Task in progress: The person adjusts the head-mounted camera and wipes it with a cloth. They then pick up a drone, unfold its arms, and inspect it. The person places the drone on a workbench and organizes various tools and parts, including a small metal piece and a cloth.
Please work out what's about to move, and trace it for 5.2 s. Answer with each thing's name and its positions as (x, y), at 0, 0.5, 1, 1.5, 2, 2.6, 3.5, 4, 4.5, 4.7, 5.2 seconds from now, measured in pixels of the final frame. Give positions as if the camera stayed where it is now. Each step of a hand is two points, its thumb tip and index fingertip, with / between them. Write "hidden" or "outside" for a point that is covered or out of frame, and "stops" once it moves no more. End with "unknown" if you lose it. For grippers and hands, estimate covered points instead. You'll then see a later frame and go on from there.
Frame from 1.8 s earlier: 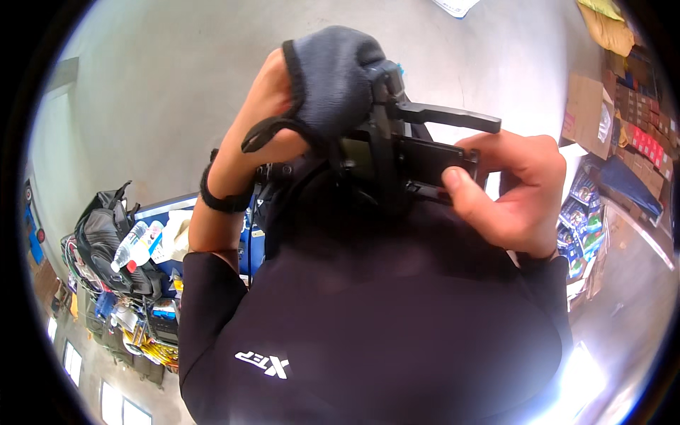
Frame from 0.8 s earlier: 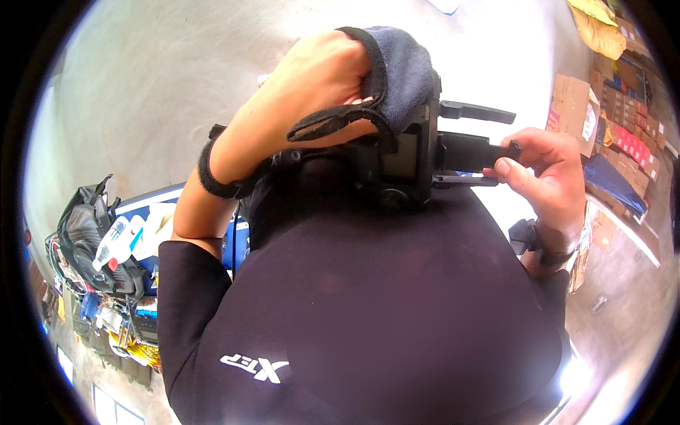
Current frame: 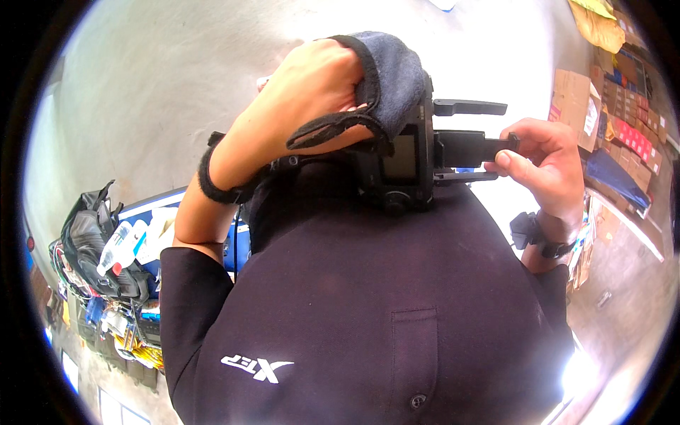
black drone remote controller: (404, 147) (411, 149) (407, 149) (404, 148) (399, 146) (389, 141) (386, 136) (395, 140) (389, 139) (370, 127) (343, 19)
grey cloth with black trim: (388, 83) (393, 84) (382, 85) (380, 84) (376, 82) (353, 76) (346, 72) (356, 76) (343, 77) (300, 79) (230, 34)
left hand: (373, 99)/(386, 67) (382, 107)/(396, 69) (372, 109)/(384, 71) (368, 105)/(383, 68) (366, 106)/(380, 65) (358, 103)/(371, 59) (353, 88)/(361, 53) (360, 98)/(371, 60) (357, 90)/(363, 68) (327, 84)/(332, 51) (276, 1)/outside
right hand: (498, 157)/(497, 143) (510, 151)/(507, 141) (499, 149)/(498, 139) (483, 154)/(485, 147) (471, 152)/(480, 149) (434, 151)/(451, 119) (478, 141)/(479, 130) (469, 158)/(461, 142) (439, 171)/(431, 155) (452, 173)/(446, 123) (364, 74)/(380, 25)

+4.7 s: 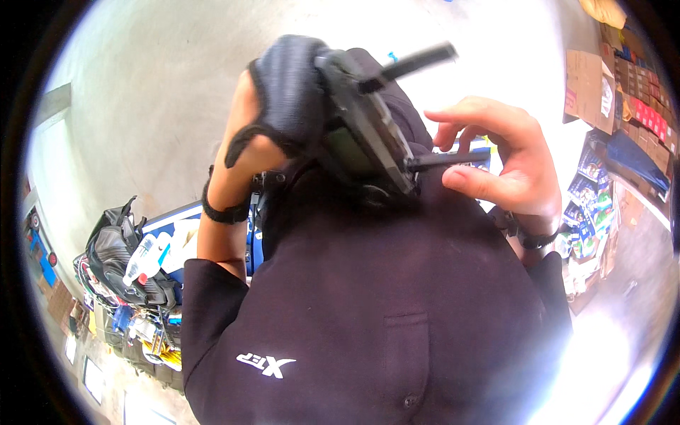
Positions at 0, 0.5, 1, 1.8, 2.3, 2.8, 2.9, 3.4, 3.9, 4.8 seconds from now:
black drone remote controller: (363, 133) (311, 33) (319, 59) (169, 128) (218, 44) outside (311, 1) (243, 39) (256, 18) (291, 19)
grey cloth with black trim: (289, 93) (207, 68) (209, 76) (224, 117) (135, 124) (177, 70) (173, 70) (135, 95) (176, 67) (194, 38)
left hand: (316, 95)/(316, 62) (240, 31)/(239, 28) (231, 83)/(208, 59) (158, 50)/(170, 31) (133, 91)/(138, 73) (202, 51)/(184, 33) (181, 57)/(176, 35) (136, 86)/(134, 72) (174, 62)/(160, 44) (193, 29)/(186, 22)
right hand: (444, 175)/(432, 122) (343, 82)/(354, 30) (360, 82)/(361, 6) unknown

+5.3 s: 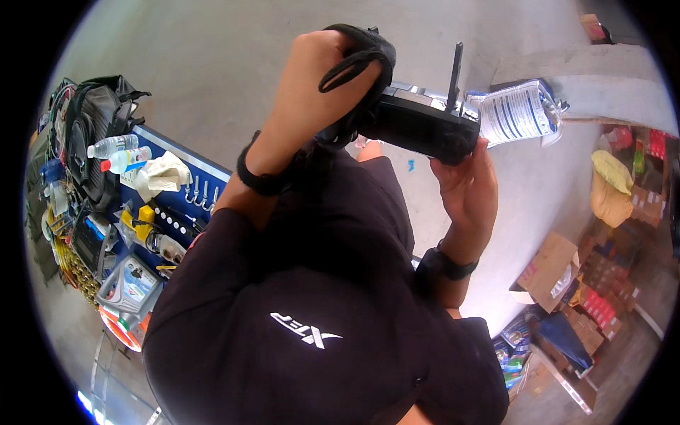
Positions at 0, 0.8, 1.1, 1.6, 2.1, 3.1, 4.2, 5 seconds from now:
black drone remote controller: (412, 119) (404, 112) (401, 112) (399, 113) (411, 114) (432, 114) (571, 126) (562, 238)
grey cloth with black trim: (364, 72) (349, 64) (346, 64) (337, 72) (324, 60) (335, 71) (508, 110) (577, 214)
left hand: (377, 57)/(363, 61) (350, 50)/(347, 55) (349, 50)/(344, 54) (335, 48)/(335, 56) (330, 29)/(340, 44) (346, 67)/(358, 63) (569, 84)/(565, 93) (563, 256)/(547, 266)
right hand: (485, 140)/(460, 124) (480, 130)/(452, 114) (476, 130)/(450, 115) (415, 153)/(430, 117) (448, 142)/(441, 117) (469, 147)/(454, 119) (581, 175)/(572, 169) unknown

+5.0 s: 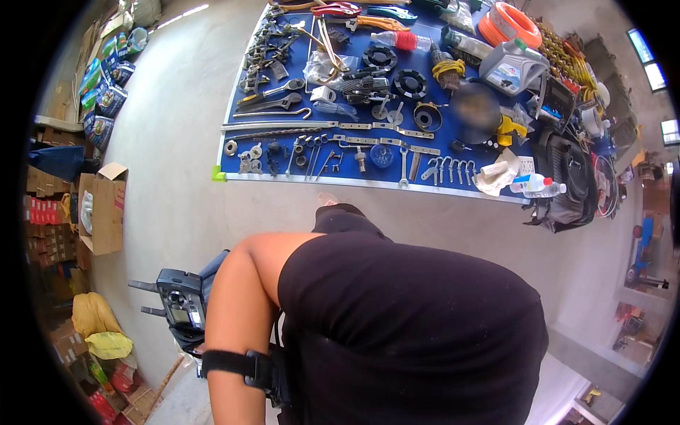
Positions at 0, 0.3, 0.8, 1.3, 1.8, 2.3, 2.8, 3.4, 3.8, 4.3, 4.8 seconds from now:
black drone remote controller: (183, 306) (188, 297) (190, 283) (193, 271) (194, 266) (194, 267) (199, 266) (186, 217) (202, 162) (238, 124) (235, 124)
grey cloth with black trim: (191, 335) (190, 329) (185, 316) (180, 303) (179, 299) (181, 301) (185, 297) (175, 258) (185, 205) (205, 163) (201, 162)
left hand: (169, 295)/(169, 271) (170, 279)/(172, 257) (168, 275)/(173, 256) (165, 271)/(171, 255) (165, 268)/(171, 253) (166, 266)/(172, 251) (166, 268)/(172, 254) (158, 253)/(163, 232) (165, 199)/(176, 179) (192, 159)/(204, 143) (199, 156)/(203, 143)
right hand: outside outside outside/(161, 419) (170, 416)/(144, 402) (166, 407)/(146, 393) (169, 409)/(154, 396) (180, 415)/(171, 402) (186, 307)/(184, 306) (224, 116)/(216, 108) (267, 70)/(241, 84) (258, 71)/(234, 78)

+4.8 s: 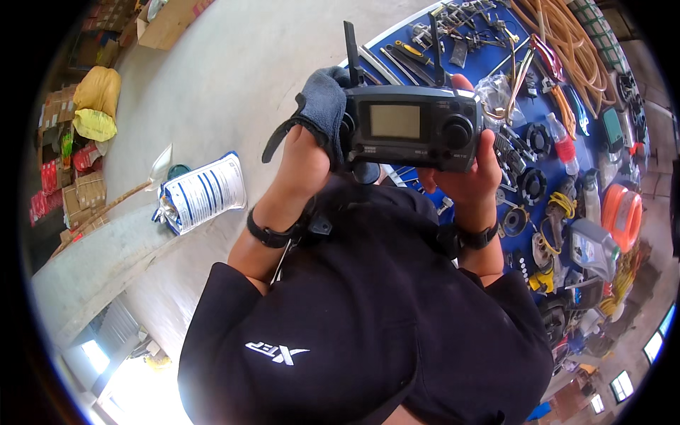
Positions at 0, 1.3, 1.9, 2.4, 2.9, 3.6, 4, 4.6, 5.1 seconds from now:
black drone remote controller: (404, 126) (259, 79) (326, 99) (446, 128) (499, 210) (483, 216) (483, 184) (467, 172) (462, 171)
grey cloth with black trim: (323, 108) (292, 53) (326, 62) (415, 68) (467, 137) (476, 167) (469, 123) (431, 122) (436, 114)
left hand: (327, 103)/(341, 84) (334, 104)/(375, 80) (336, 75)/(371, 79) (416, 48)/(431, 75) (449, 94)/(454, 121) (429, 158)/(443, 163) (427, 100)/(444, 89) (393, 117)/(399, 107) unknown
right hand: (494, 139)/(450, 75) (400, 208)/(454, 108) (347, 184)/(401, 116) (414, 200)/(476, 132) (445, 236)/(472, 174) (435, 236)/(457, 166) (445, 192)/(461, 168) (455, 179)/(470, 172) (507, 150)/(519, 151)

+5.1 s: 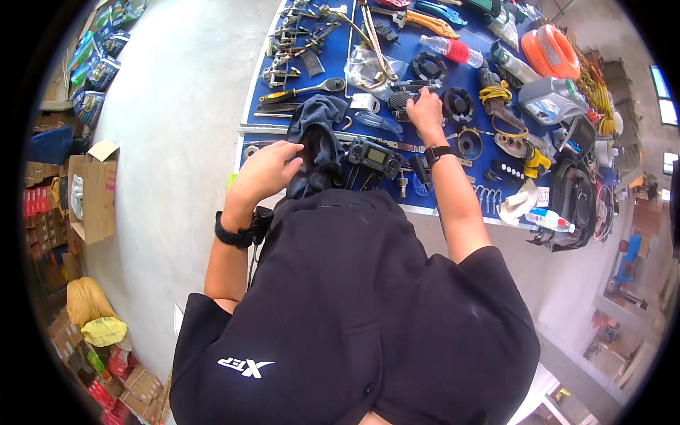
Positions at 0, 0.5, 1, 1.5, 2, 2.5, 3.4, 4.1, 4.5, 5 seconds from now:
black folding drone: (410, 101) (416, 89) (397, 104) (355, 114) (351, 122) (348, 129) (353, 139) (346, 160) (359, 133) (324, 138)
right hand: (412, 99)/(422, 91) (424, 86)/(433, 82) (414, 101)/(397, 78) (399, 92)/(369, 89) (363, 138)/(366, 97) (355, 154)/(367, 102) (359, 169)/(368, 112) (358, 194)/(365, 121) (362, 173)/(384, 110) (351, 174)/(367, 119)

